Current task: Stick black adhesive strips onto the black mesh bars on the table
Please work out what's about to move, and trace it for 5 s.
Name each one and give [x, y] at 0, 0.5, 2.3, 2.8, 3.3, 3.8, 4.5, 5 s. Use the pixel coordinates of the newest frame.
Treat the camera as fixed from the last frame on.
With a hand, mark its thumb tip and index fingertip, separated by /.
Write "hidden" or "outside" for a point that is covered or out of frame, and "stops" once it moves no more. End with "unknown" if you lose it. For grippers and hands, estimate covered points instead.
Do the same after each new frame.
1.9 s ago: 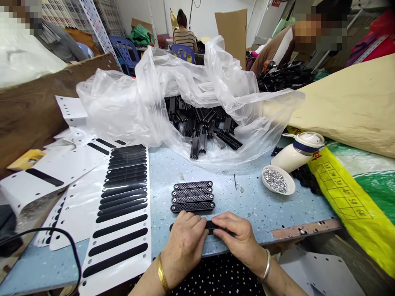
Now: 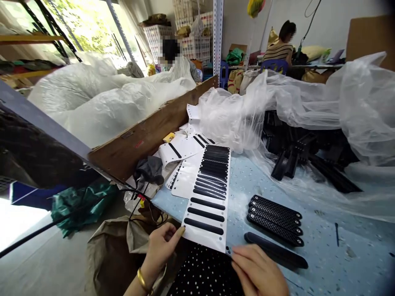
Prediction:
black adhesive strip: [204, 226] [198, 234] [267, 277] [282, 262] [282, 241] [281, 229] [275, 223] [271, 222]
left hand: [186, 228]/[180, 239] [189, 235]/[193, 235] [273, 271]/[262, 281] [268, 246]/[261, 252] [256, 224]/[249, 222] [252, 215]/[252, 209] [253, 217]/[255, 211] [250, 216]/[255, 213]
right hand: [231, 253]/[220, 249] [195, 237]/[192, 229] [280, 291]/[269, 277] [317, 293]/[305, 274] [328, 267]/[317, 255] [317, 252]/[306, 244] [305, 239]/[297, 236] [293, 234]/[285, 230]

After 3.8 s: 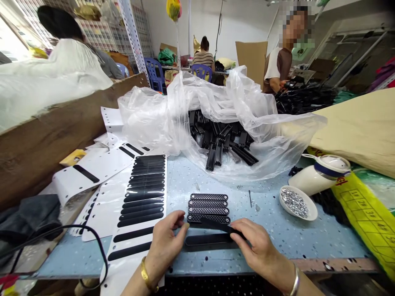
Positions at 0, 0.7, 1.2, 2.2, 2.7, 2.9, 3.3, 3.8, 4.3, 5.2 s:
black adhesive strip: [213, 225] [209, 220] [205, 221] stops
right hand: [236, 232]/[229, 230] [230, 224]/[225, 225] [222, 224]/[216, 223] [221, 223]/[215, 224] [222, 223]/[216, 224] [221, 223]/[216, 224] [221, 222]/[217, 224] [221, 223]/[217, 225] [221, 222]/[216, 225] [219, 222]/[216, 222]

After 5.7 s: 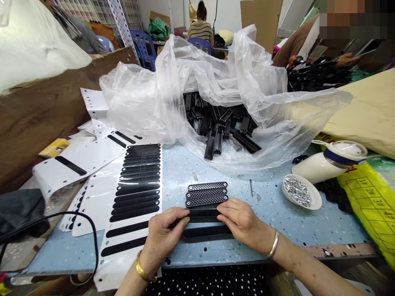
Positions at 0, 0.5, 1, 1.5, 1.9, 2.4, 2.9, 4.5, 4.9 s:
black mesh bar: [204, 215] [209, 215] [208, 213] [207, 213] [204, 215] [199, 224] [207, 226] stops
black adhesive strip: [204, 213] [209, 213] [208, 211] [207, 211] [204, 213] [199, 222] [207, 224] stops
black adhesive strip: [127, 246] [127, 246] [127, 246] [127, 246] [127, 246] [127, 246] [127, 246] [222, 202] [245, 205]
white backing sheet with black strips: [135, 206] [135, 206] [135, 206] [135, 206] [135, 206] [135, 206] [137, 208] [141, 218] [135, 214]
left hand: [186, 217]/[191, 214] [186, 216]/[191, 213] [186, 215]/[190, 211] [186, 216]/[190, 213] [186, 218]/[190, 216] [186, 223]/[188, 226] [90, 281]/[86, 294] [104, 279]/[98, 260] [182, 252]/[184, 237]
right hand: [220, 216]/[215, 213] [239, 208]/[234, 210] [220, 214]/[224, 211] [223, 203]/[229, 216] [218, 211]/[219, 215] [212, 212]/[215, 222] [172, 273]/[156, 279] [214, 196]/[212, 192] [244, 203]/[239, 209]

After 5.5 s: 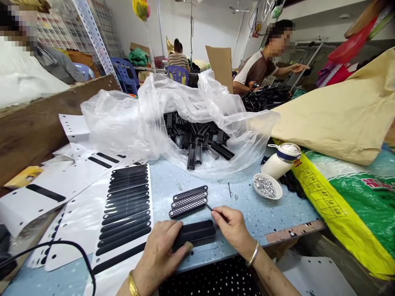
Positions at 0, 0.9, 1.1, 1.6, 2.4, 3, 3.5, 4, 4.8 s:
black adhesive strip: [214, 212] [193, 218] [202, 206] [202, 206] [206, 205] [187, 209] stops
left hand: [187, 242]/[185, 225] [181, 214]/[179, 226] [175, 213]/[171, 209] [173, 212]/[177, 195] [172, 214]/[173, 216] [172, 215]/[177, 212] stops
right hand: [214, 212]/[210, 214] [205, 221]/[199, 219] [210, 210]/[206, 210] [207, 208]/[203, 206] [209, 205]/[207, 208] [198, 209]/[195, 211] [197, 210]/[195, 212] [196, 209]/[196, 213] [196, 209]/[198, 214]

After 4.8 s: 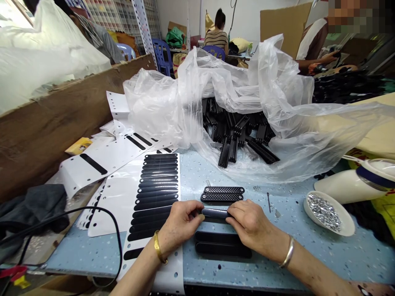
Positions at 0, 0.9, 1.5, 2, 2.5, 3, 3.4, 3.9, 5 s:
black mesh bar: [217, 216] [217, 216] [217, 217] [218, 215] [218, 216] [219, 215] [219, 216] [225, 215] [224, 223]
black adhesive strip: [217, 213] [217, 213] [217, 213] [218, 212] [218, 212] [219, 212] [219, 212] [225, 213] [223, 220]
white backing sheet with black strips: [156, 213] [156, 213] [156, 213] [156, 213] [156, 213] [156, 213] [156, 213] [156, 213] [148, 234]
left hand: [202, 215]/[206, 214] [203, 215]/[206, 209] [202, 215]/[209, 214] [203, 214]/[209, 214] [203, 214]/[209, 214] [204, 213]/[209, 214] [204, 213]/[209, 215] [203, 213]/[208, 215] [107, 274]/outside
right hand: [230, 216]/[230, 221] [229, 215]/[227, 217] [229, 216]/[226, 215] [229, 216]/[225, 213] [232, 216]/[225, 213] [233, 219]/[227, 212] [231, 219]/[227, 213] [257, 215]/[253, 212] [150, 287]/[137, 279]

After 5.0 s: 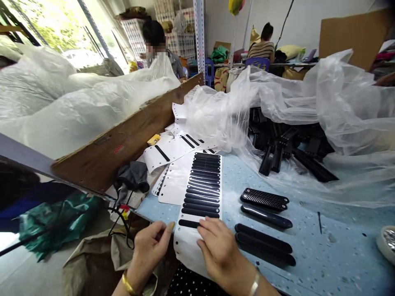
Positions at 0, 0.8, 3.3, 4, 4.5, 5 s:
black adhesive strip: [195, 224] [200, 237] hidden hidden [291, 198] [282, 208]
white backing sheet with black strips: [201, 207] [198, 218] hidden hidden [214, 187] [214, 187]
left hand: [174, 224]/[167, 240] [192, 240]/[193, 243] unknown
right hand: [205, 242]/[197, 232] [196, 240]/[189, 237] unknown

